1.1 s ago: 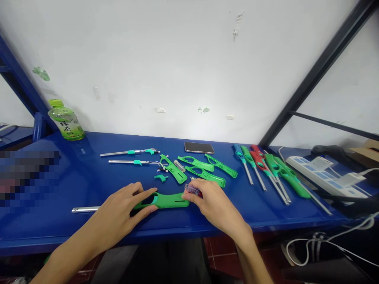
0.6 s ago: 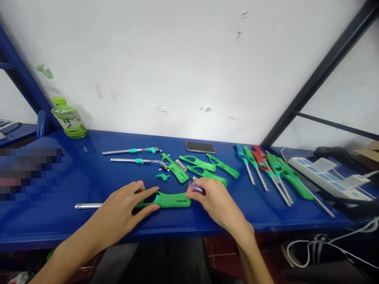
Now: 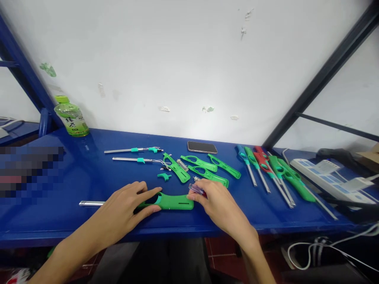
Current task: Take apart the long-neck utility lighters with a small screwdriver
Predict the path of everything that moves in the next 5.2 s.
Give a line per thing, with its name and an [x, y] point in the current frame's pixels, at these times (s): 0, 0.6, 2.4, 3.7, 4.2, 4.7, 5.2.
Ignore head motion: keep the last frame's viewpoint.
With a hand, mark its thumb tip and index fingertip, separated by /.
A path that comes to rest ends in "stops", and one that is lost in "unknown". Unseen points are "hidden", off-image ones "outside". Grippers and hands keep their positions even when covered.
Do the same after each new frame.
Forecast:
small screwdriver with purple-red handle: [198, 189] [203, 190] [189, 189] hidden [220, 179] [216, 180] [215, 180]
right hand: [188, 194]/[192, 199] [190, 196]/[192, 199] [185, 194]/[189, 195] [214, 168]/[220, 187] [214, 163]/[223, 191] [212, 164]/[220, 193] [211, 162]/[217, 193]

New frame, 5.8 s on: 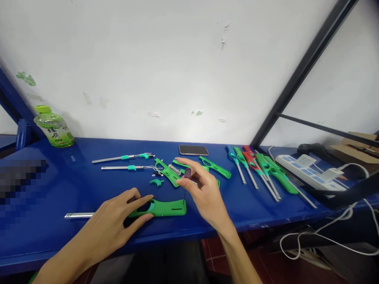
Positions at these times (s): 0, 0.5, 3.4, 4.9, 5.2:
small screwdriver with purple-red handle: [187, 177] [190, 178] hidden [189, 203] [197, 210]
green utility lighter body: [159, 208] [159, 208] [159, 208] [173, 215] [182, 221]
metal lighter neck with teal collar and wires: [84, 215] [84, 215] [84, 215] [102, 214] [102, 223]
left hand: [151, 213]/[155, 196] [152, 213]/[156, 197] [151, 214]/[154, 198] [159, 219]/[165, 203] [151, 232]/[162, 216]
right hand: [176, 175]/[176, 166] [185, 175]/[183, 170] [184, 192]/[182, 197] [168, 227]/[177, 220] [176, 237]/[187, 229]

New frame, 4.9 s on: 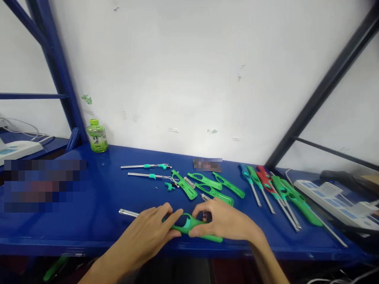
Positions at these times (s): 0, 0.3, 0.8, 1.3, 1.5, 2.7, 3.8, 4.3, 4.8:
small screwdriver with purple-red handle: [206, 216] [215, 224] [211, 221] [197, 230] [201, 232] [199, 221] [225, 208] [224, 209] [202, 215]
green utility lighter body: [191, 226] [197, 233] [189, 217] [183, 219] [184, 221] [183, 220] [178, 217] stops
green lighter casing cover: hidden hidden hidden hidden hidden hidden [212, 206] [209, 212] [193, 199]
metal lighter neck with teal collar and wires: [131, 214] [133, 221] [158, 213] [131, 206] [134, 205] [122, 213] [124, 205] stops
left hand: [176, 228]/[181, 213] [170, 239]/[178, 226] [164, 213]/[165, 213] [154, 212]/[175, 213] [154, 214]/[171, 219] [160, 224]/[164, 224] [163, 207]/[174, 201] [161, 205]/[169, 212] [160, 203]/[167, 211]
right hand: [188, 236]/[194, 231] [196, 246]/[205, 241] [191, 228]/[194, 218] [187, 227]/[187, 221] [187, 227]/[184, 215] [183, 226]/[185, 216] [209, 199]/[220, 218] [209, 211]/[215, 212] [188, 216]/[187, 211]

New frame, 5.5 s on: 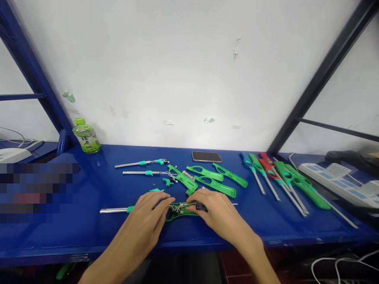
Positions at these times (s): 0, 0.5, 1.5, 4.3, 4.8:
small screwdriver with purple-red handle: [201, 207] [201, 208] [204, 208] [185, 212] [187, 216]
green utility lighter body: [182, 211] [184, 216] [185, 214] [169, 210] [171, 214]
metal lighter neck with teal collar and wires: [129, 210] [130, 213] [126, 214] hidden [136, 188]
clear lighter fuel tank: [188, 205] [186, 204] [184, 204] [182, 195] [182, 195]
right hand: [189, 209]/[185, 207] [194, 205]/[182, 202] [186, 203]/[181, 205] [166, 217]/[175, 202] [171, 222]/[177, 207]

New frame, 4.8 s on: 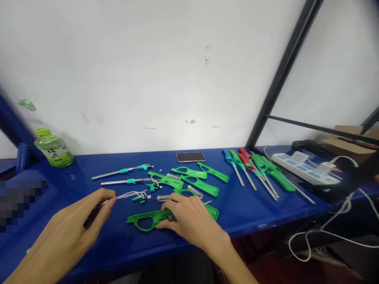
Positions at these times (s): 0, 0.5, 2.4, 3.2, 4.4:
small screwdriver with purple-red handle: [172, 219] [241, 181] [257, 172] [222, 204] [196, 208]
green utility lighter body: [155, 219] [215, 173] [232, 186] stops
metal lighter neck with teal collar and wires: [115, 199] [116, 201] [117, 209] stops
blue utility lighter: [232, 163] [232, 163] [213, 151] [152, 225] [148, 211]
left hand: [113, 203]/[110, 202] [120, 200]/[118, 203] [110, 201]/[117, 207] [131, 239]/[150, 216] [138, 224]/[144, 207]
right hand: [155, 228]/[161, 211] [224, 180]/[227, 179] [232, 178]/[236, 184] [192, 209]/[198, 214] [175, 207]/[167, 200]

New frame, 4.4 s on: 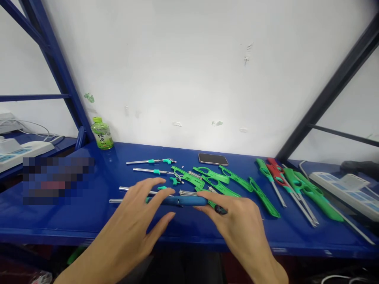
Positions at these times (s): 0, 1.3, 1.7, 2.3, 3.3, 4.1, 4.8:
small screwdriver with purple-red handle: [221, 210] [216, 212] [213, 200] [217, 198] stops
blue utility lighter: [175, 201] [181, 218] stops
left hand: [169, 210]/[174, 196] [174, 223]/[179, 207] [173, 224]/[175, 205] [175, 221]/[179, 204] stops
right hand: [199, 204]/[193, 195] [223, 175]/[230, 206] [207, 179]/[210, 190] [214, 187]/[205, 190] [211, 187]/[210, 187] [211, 190]/[208, 187] [212, 190]/[208, 188]

